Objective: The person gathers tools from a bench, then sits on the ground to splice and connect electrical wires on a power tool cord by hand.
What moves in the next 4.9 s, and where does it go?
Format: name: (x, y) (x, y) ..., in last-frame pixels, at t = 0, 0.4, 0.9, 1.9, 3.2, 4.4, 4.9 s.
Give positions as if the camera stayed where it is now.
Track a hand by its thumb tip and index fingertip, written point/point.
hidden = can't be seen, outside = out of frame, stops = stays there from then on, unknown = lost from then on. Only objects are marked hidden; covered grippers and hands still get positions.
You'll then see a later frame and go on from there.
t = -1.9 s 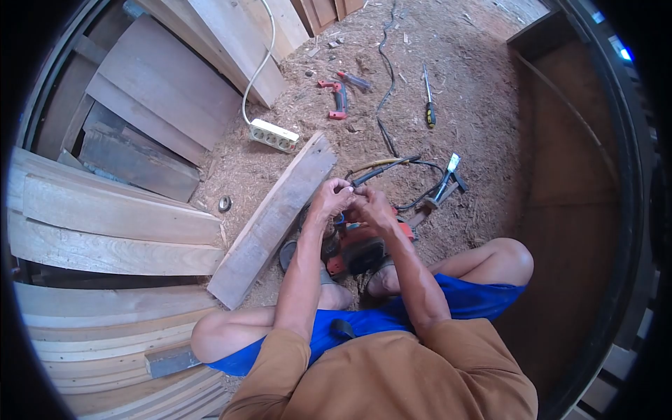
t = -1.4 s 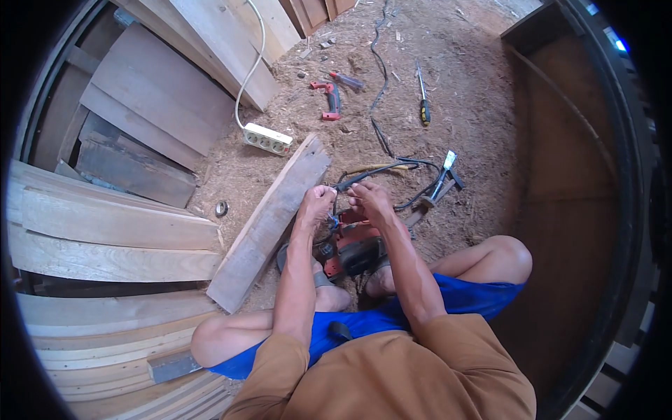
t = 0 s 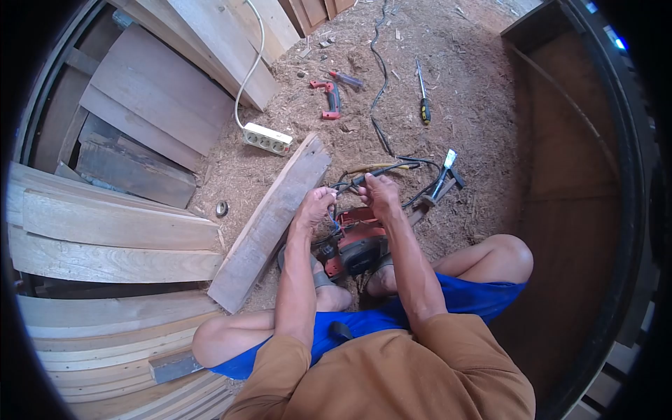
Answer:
black power cord: (391, 168) (391, 169) (390, 170) (401, 164) (369, 139) (303, 119) (300, 120)
black rubber cord sleeve: (362, 178) (362, 179) (362, 180) (380, 168) (340, 157) (296, 150) (292, 147)
left hand: (336, 194)/(338, 194) (335, 195)/(337, 195) (337, 194)/(340, 196) (334, 193)/(337, 188) (310, 180)/(311, 180) (288, 185)/(288, 178) (285, 185)/(285, 179)
right hand: (367, 174)/(368, 179) (369, 173)/(370, 177) (369, 175)/(370, 179) (389, 163)/(389, 168) (345, 149)/(348, 157) (439, 172)/(452, 167) (463, 176)/(464, 164)

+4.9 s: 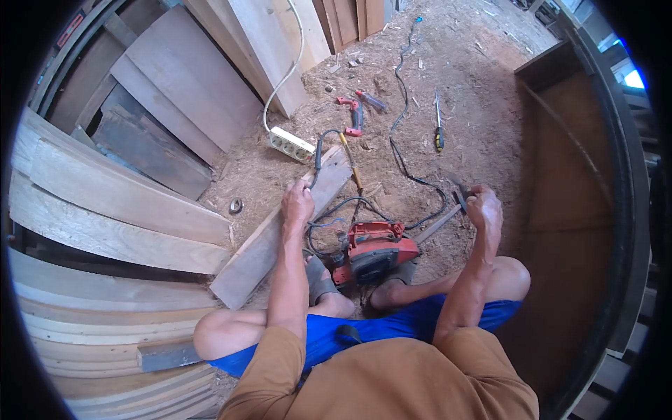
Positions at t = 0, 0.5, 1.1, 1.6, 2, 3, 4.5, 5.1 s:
metal chisel: (462, 199) (372, 175) (317, 176) (308, 174) (306, 178) (302, 184) (310, 149) (306, 147)
left hand: (307, 191)/(307, 185) (306, 192)/(303, 183) (307, 192)/(303, 185) (304, 195)/(302, 184) (305, 197)/(302, 186) (302, 198)/(304, 190) (329, 164)/(323, 148) (325, 158)/(319, 157)
right hand: (473, 198)/(474, 188) (398, 175)/(395, 161) (346, 169)/(337, 160) (326, 159)/(315, 151) (313, 159)/(306, 149) (308, 159)/(302, 151) (316, 149)/(309, 124) (433, 221)/(454, 218)

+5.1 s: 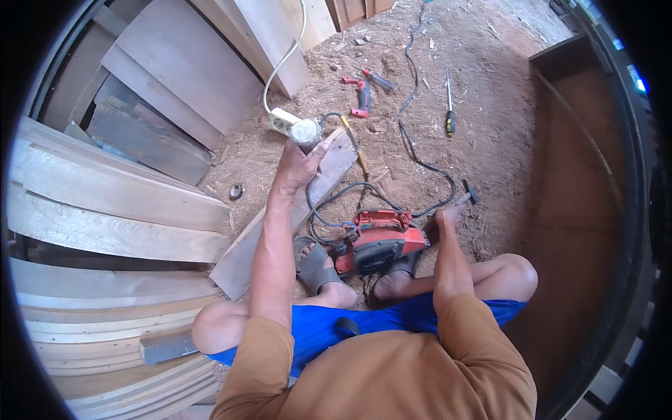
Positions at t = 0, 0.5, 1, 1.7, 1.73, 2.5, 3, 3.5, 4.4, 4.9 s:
metal chisel: (306, 134) (305, 143) (304, 145) (291, 145) (293, 143) (303, 143) (317, 147) (319, 151) (266, 158) (393, 187)
hammer with wooden handle: (458, 205) (477, 194) (405, 106) (409, 138) (407, 138) (442, 86) (474, 104) (487, 115) (428, 175) (426, 172)
left hand: (328, 144)/(321, 143) (330, 148)/(324, 146) (328, 149)/(322, 147) (323, 146)/(317, 145) (324, 146)/(319, 145) (330, 146)/(325, 143) (336, 153)/(332, 141) (336, 154)/(333, 148) (302, 144)/(294, 136) (391, 207)/(405, 196)
right hand: (441, 210)/(463, 207) (475, 184)/(473, 184) (417, 139)/(422, 107) (414, 157)/(419, 141) (412, 157)/(416, 139) (398, 157)/(405, 95) (435, 173)/(448, 110) (413, 175)/(418, 128) (432, 189)/(434, 180) (391, 154)/(378, 157)

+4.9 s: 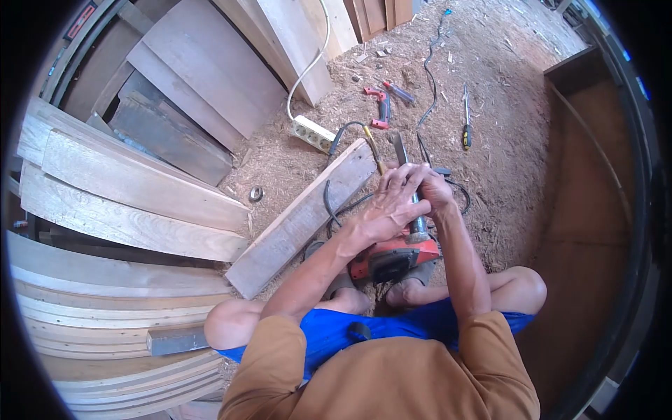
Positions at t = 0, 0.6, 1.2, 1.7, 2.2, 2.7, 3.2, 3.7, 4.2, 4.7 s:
black power cord: (353, 123) (352, 123) (386, 100) (415, 105) (382, 126) (393, 144) (387, 143) (410, 145) (377, 156) (367, 147)
metal chisel: (412, 194) (424, 171) (439, 183) (476, 219) stops
black rubber cord sleeve: (336, 142) (337, 140) (356, 81) (386, 85) (348, 59) (360, 101) (380, 79) (397, 141) hidden hidden
left hand: (409, 215)/(422, 205) (328, 157)/(320, 153) (336, 87)/(338, 93) (360, 67)/(327, 86) (309, 15)/(298, 59) (330, 73)/(316, 104) (341, 26)/(343, 70) (381, 136)/(361, 140) (363, 150)/(353, 156) (322, 133)/(325, 149)
right hand: (410, 164)/(397, 167) (422, 181)/(424, 174) (379, 117)/(375, 111) (419, 123)/(411, 121) (403, 176)/(403, 177) (411, 185)/(411, 180) (398, 188)/(395, 186) (419, 157)/(433, 116) (389, 170)/(386, 156) (406, 171)/(402, 159)

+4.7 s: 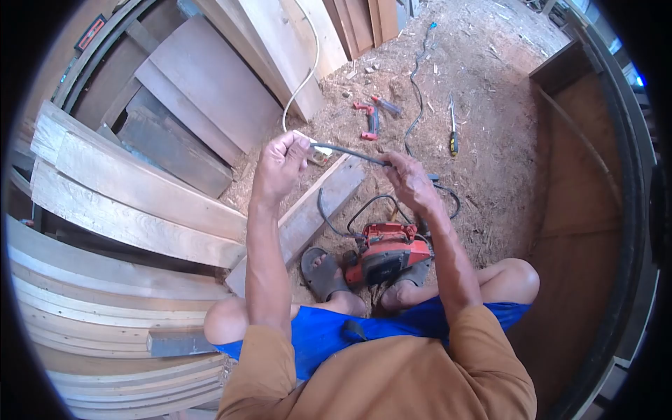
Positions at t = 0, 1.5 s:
black power cord: (352, 152) (380, 149)
short black cord piece with blue wire: (323, 216) (350, 198)
left hand: (308, 137)/(312, 152) (350, 209)/(352, 202)
right hand: (387, 171)/(384, 162) (410, 145)/(408, 147)

